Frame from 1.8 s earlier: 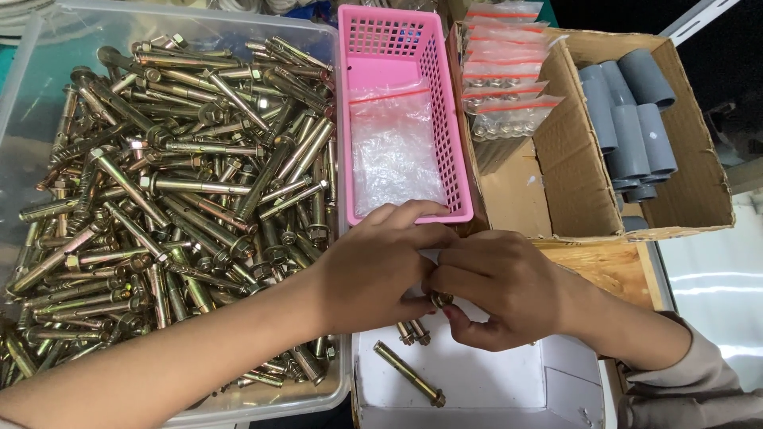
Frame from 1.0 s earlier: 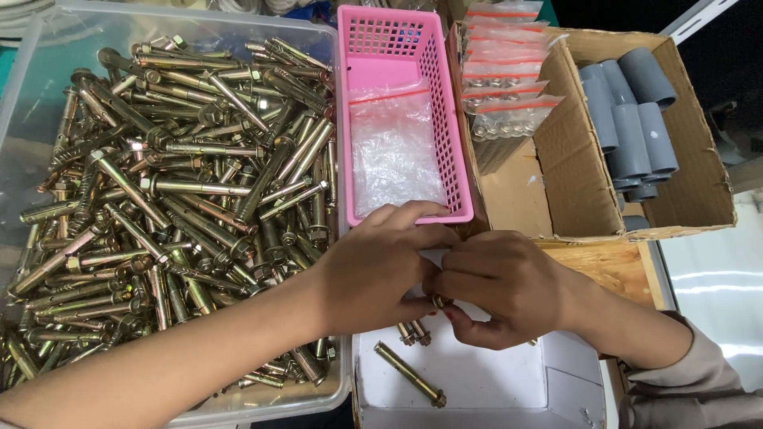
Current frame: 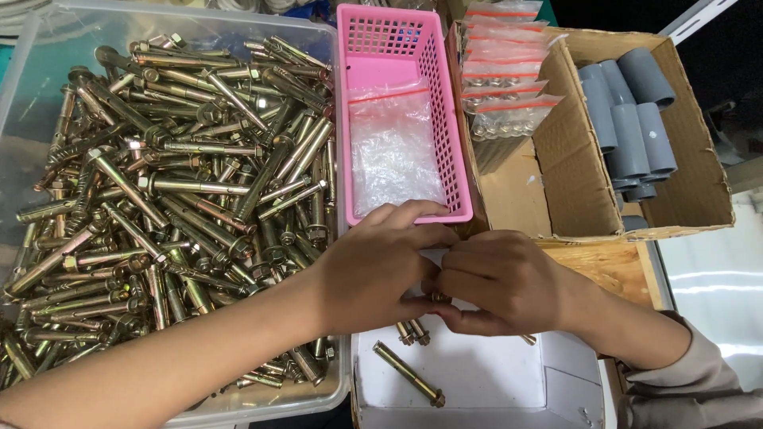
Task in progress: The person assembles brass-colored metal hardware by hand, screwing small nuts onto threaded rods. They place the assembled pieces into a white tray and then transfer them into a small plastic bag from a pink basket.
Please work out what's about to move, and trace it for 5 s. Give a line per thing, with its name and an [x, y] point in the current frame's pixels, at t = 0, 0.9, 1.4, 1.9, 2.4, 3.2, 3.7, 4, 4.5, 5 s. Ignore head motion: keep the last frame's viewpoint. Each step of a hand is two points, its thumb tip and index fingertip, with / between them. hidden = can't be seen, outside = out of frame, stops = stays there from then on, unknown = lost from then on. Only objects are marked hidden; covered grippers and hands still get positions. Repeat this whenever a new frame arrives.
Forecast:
brass anchor bolt with nut: [438, 296] [438, 297] [438, 298] [437, 298] [435, 295] [424, 299] [430, 319] [421, 344] stops
brass threaded anchor rod: hidden hidden hidden hidden hidden hidden [448, 278] [451, 280] [454, 283] [441, 304]
left hand: [448, 318]/[441, 291] [429, 308]/[441, 297] [431, 313]/[439, 297] [437, 315]/[438, 291] [444, 317]/[453, 275] [430, 314]/[443, 292] [413, 287]/[415, 295] [412, 291]/[425, 286] [422, 296]/[420, 290] [430, 332]/[429, 297]
right hand: [434, 308]/[448, 290] [436, 318]/[464, 298] [450, 311]/[445, 297] [431, 316]/[444, 293] [422, 313]/[445, 288] [418, 308]/[449, 287] [449, 349]/[463, 326] [444, 339]/[440, 324] [493, 312]/[506, 322] [442, 310]/[435, 300]

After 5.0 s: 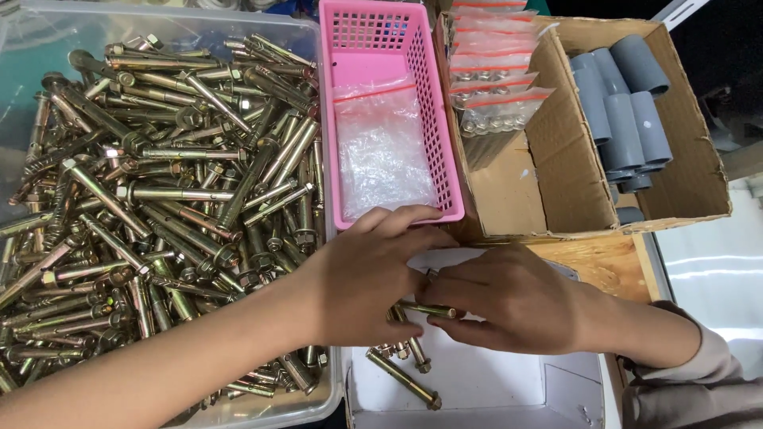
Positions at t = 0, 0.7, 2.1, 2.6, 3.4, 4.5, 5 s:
brass threaded anchor rod: [429, 310] [435, 303] [427, 313] [445, 321] [433, 307] [418, 314] [425, 303]
brass anchor sleeve: [519, 337] [519, 337] [519, 337] [519, 337] [471, 292] [446, 329] [444, 319]
left hand: [421, 336]/[420, 299] [424, 319]/[418, 304] [424, 349]/[433, 305] [434, 328]/[439, 309] [431, 317]/[432, 305] [424, 334]/[420, 304] [431, 320]/[427, 291]
right hand: [432, 315]/[424, 305] [494, 288]/[472, 293] [463, 316]/[449, 313] [451, 329]/[442, 323] [514, 295]/[488, 288] [443, 322]/[426, 314] [457, 317]/[435, 306]

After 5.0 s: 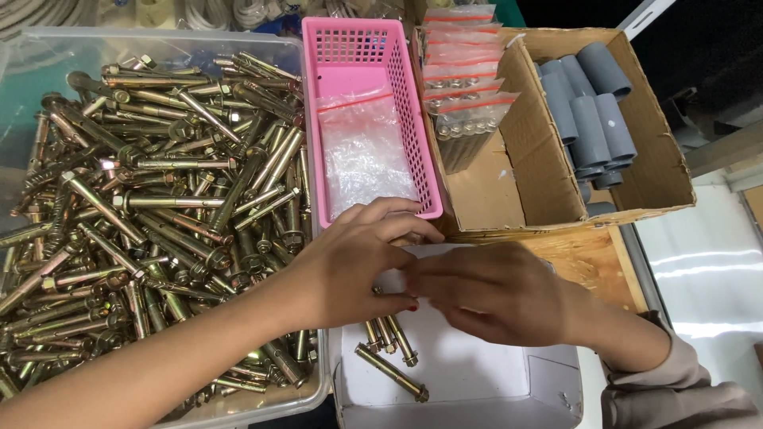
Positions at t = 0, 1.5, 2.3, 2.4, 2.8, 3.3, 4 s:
small brass nut: hidden hidden [428, 288] [430, 289] [439, 293] [450, 298] hidden
right hand: [436, 303]/[415, 293] [434, 290]/[440, 290] [431, 313]/[453, 302] [436, 311]/[432, 287] [439, 297]/[428, 292] [451, 307]/[444, 293] [433, 293]/[417, 295]

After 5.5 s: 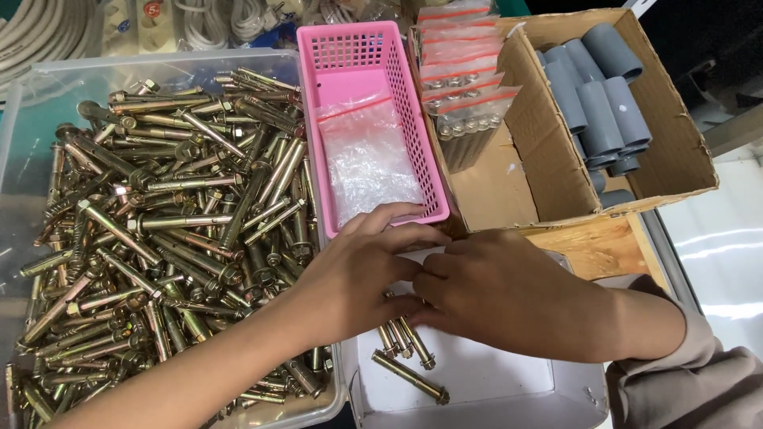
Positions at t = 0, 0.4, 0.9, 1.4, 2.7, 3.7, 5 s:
brass threaded anchor rod: [422, 303] [424, 300] [425, 300] [424, 300] [424, 300] [423, 305] [375, 318]
left hand: [418, 307]/[432, 283] [425, 311]/[432, 289] [425, 313]/[434, 287] [429, 313]/[432, 290] [425, 311]/[430, 286] [428, 311]/[427, 282] [336, 189]/[345, 153]
right hand: [408, 314]/[421, 282] [425, 315]/[436, 294] [416, 326]/[427, 293] [420, 302]/[433, 297] [414, 302]/[428, 297] [422, 306]/[416, 298] [402, 242]/[386, 165]

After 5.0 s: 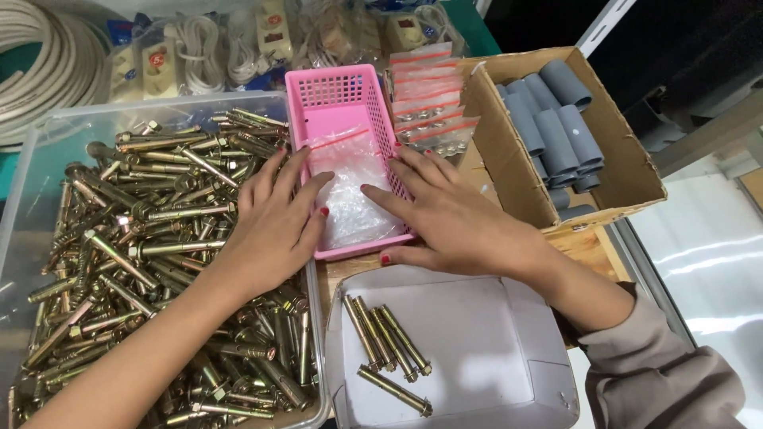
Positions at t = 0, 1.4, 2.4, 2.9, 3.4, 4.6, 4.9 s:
small clear zip bag with red strip: [355, 191] [351, 191] [357, 200] [356, 200] [356, 196] [421, 294] [421, 302]
left hand: [321, 212]/[330, 179] [342, 223]/[323, 246] [341, 229]/[328, 243] [342, 222]/[326, 241] [345, 223]/[331, 237] [383, 406]/[355, 320] [391, 377]/[399, 337]
right hand: [382, 258]/[366, 189] [384, 253]/[384, 207] [386, 254]/[374, 213] [386, 251]/[373, 211] [387, 255]/[370, 210] outside/[469, 363] [466, 399]/[445, 358]

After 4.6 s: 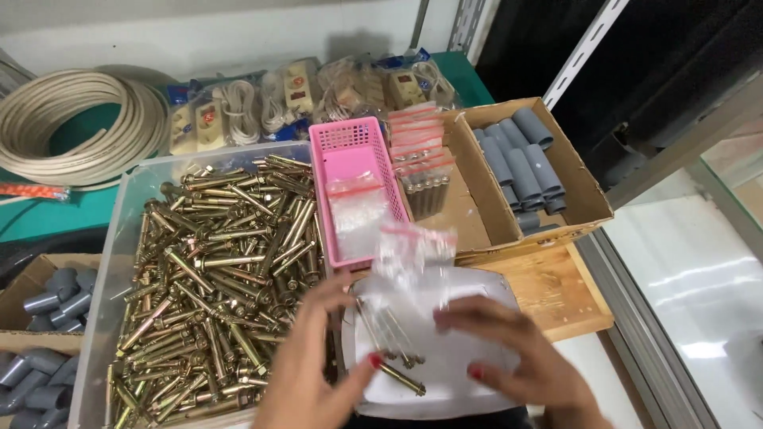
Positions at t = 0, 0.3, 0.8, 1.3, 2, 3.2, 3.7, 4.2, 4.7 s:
small clear zip bag with red strip: [408, 284] [411, 294] [410, 290] [410, 321] [420, 329] [358, 219] [366, 216] stops
left hand: [380, 356]/[360, 299] [387, 344]/[392, 314] [366, 334]/[364, 287] [383, 340]/[400, 318] [379, 342]/[384, 307] [286, 359]/[287, 336] [294, 358]/[297, 339] [296, 358]/[275, 321] [295, 356]/[280, 324]
right hand: [469, 370]/[440, 329] [444, 364]/[428, 333] [447, 363]/[428, 334] [440, 349]/[436, 288] [470, 330]/[460, 324] [375, 185]/[352, 165] [307, 271]/[285, 246] [306, 276]/[285, 266] [444, 175]/[446, 162]

